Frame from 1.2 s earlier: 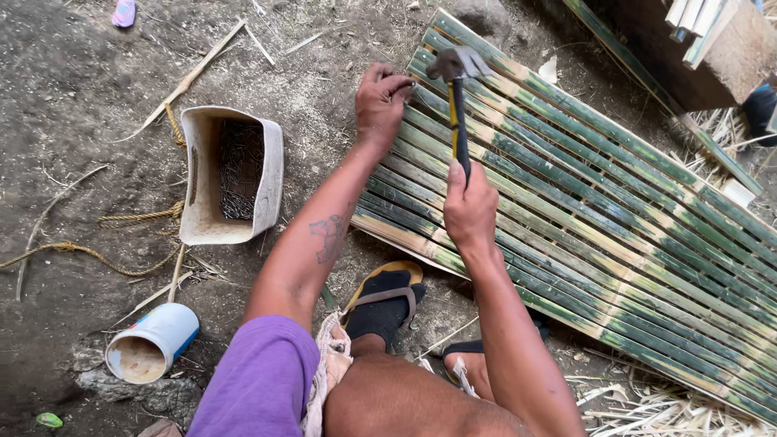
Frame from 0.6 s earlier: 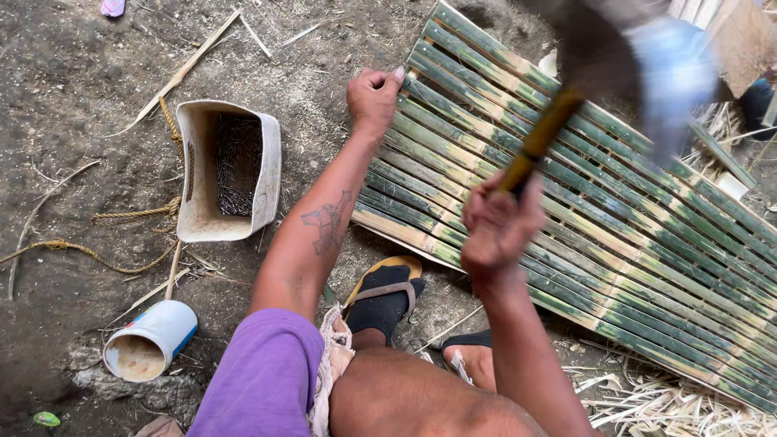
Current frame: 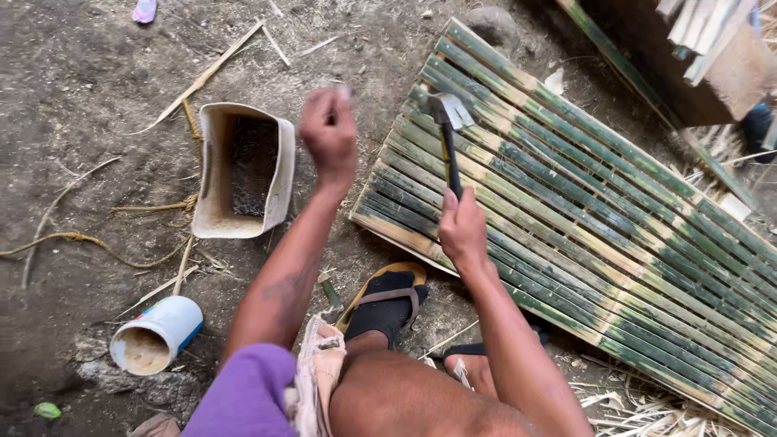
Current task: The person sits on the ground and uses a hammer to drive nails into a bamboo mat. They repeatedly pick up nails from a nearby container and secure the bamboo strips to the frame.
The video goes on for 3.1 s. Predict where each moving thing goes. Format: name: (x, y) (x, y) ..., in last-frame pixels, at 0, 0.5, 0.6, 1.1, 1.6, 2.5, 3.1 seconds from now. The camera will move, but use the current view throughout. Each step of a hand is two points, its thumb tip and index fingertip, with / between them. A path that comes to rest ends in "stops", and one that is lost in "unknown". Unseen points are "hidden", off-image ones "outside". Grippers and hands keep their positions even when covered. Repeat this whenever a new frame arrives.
claw hammer with black and yellow handle: (448, 143) (331, 175) (331, 178) (467, 97) (477, 115) (477, 109) (529, 83)
small metal nail: hidden hidden hidden (396, 85) (432, 77) hidden hidden
left hand: (343, 94)/(348, 110) (271, 148)/(266, 144) (265, 150)/(258, 150) (393, 84)/(396, 78) (432, 77)/(432, 75) (427, 60)/(419, 79) (415, 59)/(413, 79)
right hand: (443, 188)/(449, 200) (360, 220)/(367, 226) (364, 226)/(371, 230) (460, 169)/(459, 182) (475, 170)/(476, 185) (480, 163)/(480, 182) (502, 164)/(493, 175)

